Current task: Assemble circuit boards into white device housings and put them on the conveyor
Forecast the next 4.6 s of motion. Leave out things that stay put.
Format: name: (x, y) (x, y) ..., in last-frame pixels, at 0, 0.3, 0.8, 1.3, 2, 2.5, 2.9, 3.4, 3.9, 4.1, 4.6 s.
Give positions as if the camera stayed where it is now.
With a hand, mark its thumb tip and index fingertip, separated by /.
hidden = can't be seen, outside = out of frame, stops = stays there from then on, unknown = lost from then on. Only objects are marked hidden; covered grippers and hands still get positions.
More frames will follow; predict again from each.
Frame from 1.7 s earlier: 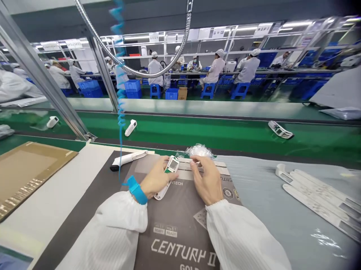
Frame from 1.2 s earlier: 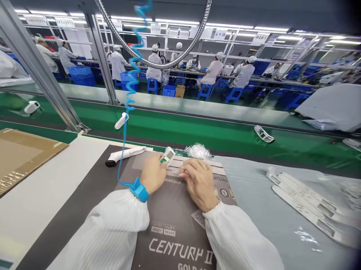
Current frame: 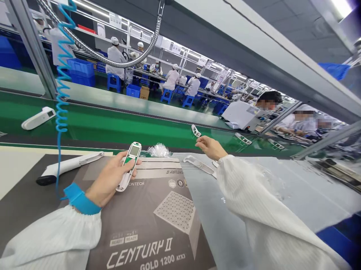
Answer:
white device body with circuit board: (129, 166) (129, 165) (134, 154) (141, 163) (142, 165) (113, 156) (52, 121) stops
white device body with circuit board: (69, 165) (69, 165) (69, 165) (69, 165) (69, 165) (69, 165) (69, 165) (124, 140) (146, 170) (140, 167) (136, 163)
white housing cover: hidden (200, 165) (180, 159) (144, 166) (143, 168) (115, 153) (52, 121) stops
left hand: (141, 158)/(137, 156) (140, 157)/(137, 156) (137, 156)/(137, 152) (144, 168)/(145, 159) (150, 169)/(145, 156) (129, 149)/(118, 154) (97, 128)/(90, 131) (123, 139)/(121, 135) (147, 166)/(144, 175) (135, 165)/(135, 168) (130, 162)/(131, 164)
right hand: (199, 145)/(196, 145) (191, 160)/(189, 156) (176, 151)/(177, 147) (149, 157)/(146, 153) (153, 155)/(144, 159) (153, 155)/(148, 158) (149, 157)/(146, 159) (152, 154)/(144, 158) (150, 166)/(148, 160) (158, 158)/(153, 156) (149, 162)/(150, 163)

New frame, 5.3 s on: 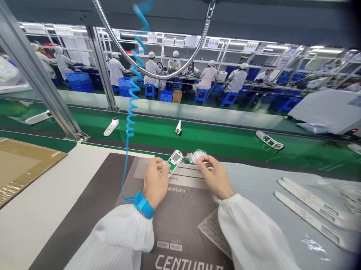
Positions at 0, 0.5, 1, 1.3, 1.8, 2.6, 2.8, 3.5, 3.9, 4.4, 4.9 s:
white device body with circuit board: (172, 163) (166, 161) (173, 162) (178, 163) (171, 158) (170, 159) (173, 162) (206, 192) (197, 183) (180, 178) (157, 138)
white device body with circuit board: (179, 127) (168, 126) (111, 174) stops
white housing cover: (313, 221) (313, 221) (313, 221) (313, 221) (313, 221) (310, 208) (216, 197) (206, 201) (199, 189) (177, 182) (157, 136)
left hand: (168, 163)/(164, 161) (165, 169)/(164, 164) (168, 170)/(172, 164) (171, 171)/(175, 164) (169, 163)/(170, 159) (181, 162)/(177, 159) (176, 157)/(180, 159) (197, 197)/(199, 189) (197, 195)/(186, 186) (193, 180)/(190, 165) (162, 137)/(158, 141)
right hand: (197, 158)/(198, 160) (168, 131)/(167, 129) (139, 162)/(135, 163) (188, 159)/(187, 158) (201, 161)/(199, 166) (298, 207)/(317, 221) (218, 195)/(215, 203) (211, 199)/(212, 181) (207, 160)/(200, 172) (193, 164)/(181, 167) (196, 163)/(193, 163)

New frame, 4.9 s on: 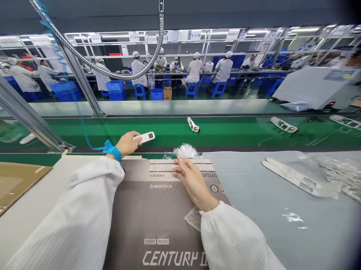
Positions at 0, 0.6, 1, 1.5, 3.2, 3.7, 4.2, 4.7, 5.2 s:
white device body with circuit board: (143, 139) (80, 142) stops
white device body with circuit board: (193, 124) (193, 124) (193, 124) (158, 151) (148, 162) (155, 158) (169, 173) (177, 169) (184, 176)
white housing cover: (143, 137) (80, 142) stops
white housing cover: (296, 179) (296, 179) hidden hidden (279, 180) (167, 193) (171, 180) (180, 174) (185, 181)
left hand: (145, 137)/(143, 141) (147, 166)/(147, 156) (150, 167)/(150, 159) (156, 159)/(151, 150) (159, 159)/(158, 163) (156, 156)/(159, 154) (168, 180)/(166, 175) (174, 176)/(177, 168) (185, 188)/(175, 175)
right hand: (179, 158)/(178, 159) (187, 156)/(184, 160) (185, 129)/(186, 127) (172, 134)/(170, 135) (294, 190)/(301, 198) (179, 179)/(181, 180) (175, 181)/(174, 162) (197, 149)/(181, 155) (194, 157)/(190, 162)

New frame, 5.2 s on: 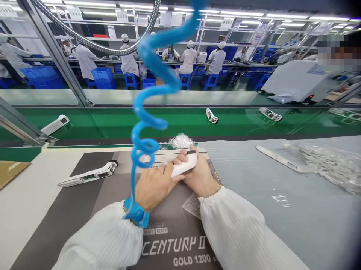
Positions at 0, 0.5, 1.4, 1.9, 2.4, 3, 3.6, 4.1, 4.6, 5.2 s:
white device body with circuit board: (89, 175) (89, 175) (89, 175) (110, 164) (160, 160) (135, 150) (142, 151) (143, 153) (144, 154) (144, 147)
white device body with circuit board: (183, 165) (162, 158) (49, 121) stops
white device body with circuit board: (212, 116) (212, 116) (212, 116) (212, 116) (212, 116) (212, 116) (153, 117) (105, 153) stops
white housing cover: (184, 170) (163, 162) (49, 121) stops
white housing cover: (281, 159) (281, 159) (281, 159) (281, 159) (281, 159) (281, 159) (281, 159) (281, 159) (275, 154) (155, 170)
left hand: (182, 177)/(171, 165) (172, 162)/(167, 148) (116, 133)/(117, 133) (114, 163)/(112, 170) (159, 163)/(165, 160) (139, 148)/(140, 148) (144, 154)/(147, 152) unknown
right hand: (191, 146)/(187, 151) (175, 146)/(165, 151) (174, 148)/(173, 148) (167, 153)/(166, 152) (167, 158)/(167, 161) (183, 147)/(184, 151) (160, 122)/(158, 118) (141, 141)/(138, 143) (274, 146)/(276, 148) (159, 174)/(155, 163)

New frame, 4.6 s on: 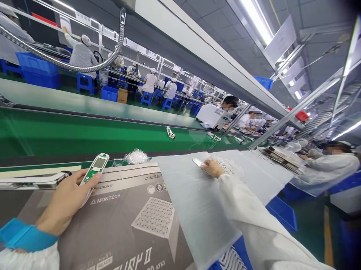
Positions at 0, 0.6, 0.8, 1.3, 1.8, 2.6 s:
white device body with circuit board: (93, 174) (95, 165) (114, 172) (121, 178) (131, 179) (75, 144)
white housing cover: (201, 164) (106, 191) (125, 187) (121, 186) (132, 183) (76, 142)
left hand: (103, 170)/(99, 175) (98, 165)/(97, 162) (112, 179)/(113, 169) (119, 185)/(120, 176) (130, 188)/(122, 185) (83, 142)/(74, 139)
right hand: (199, 159)/(200, 160) (110, 195)/(106, 183) (131, 195)/(129, 169) (128, 184)/(130, 166) (143, 158)/(133, 170) (130, 164)/(126, 166)

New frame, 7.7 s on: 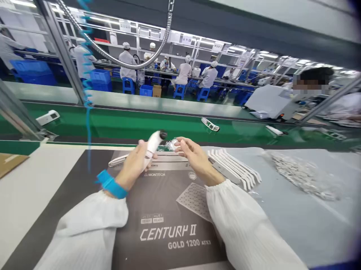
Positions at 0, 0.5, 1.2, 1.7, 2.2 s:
white device body with circuit board: (151, 148) (161, 165) (160, 156) (142, 143) (144, 145)
left hand: (152, 144)/(155, 149) (158, 163)/(159, 169) (155, 154)/(155, 158) (138, 143)/(142, 149) (143, 140)/(148, 150)
right hand: (182, 141)/(177, 141) (169, 159)/(169, 160) (167, 151)/(167, 153) (176, 142)/(177, 146) (209, 154)/(204, 154)

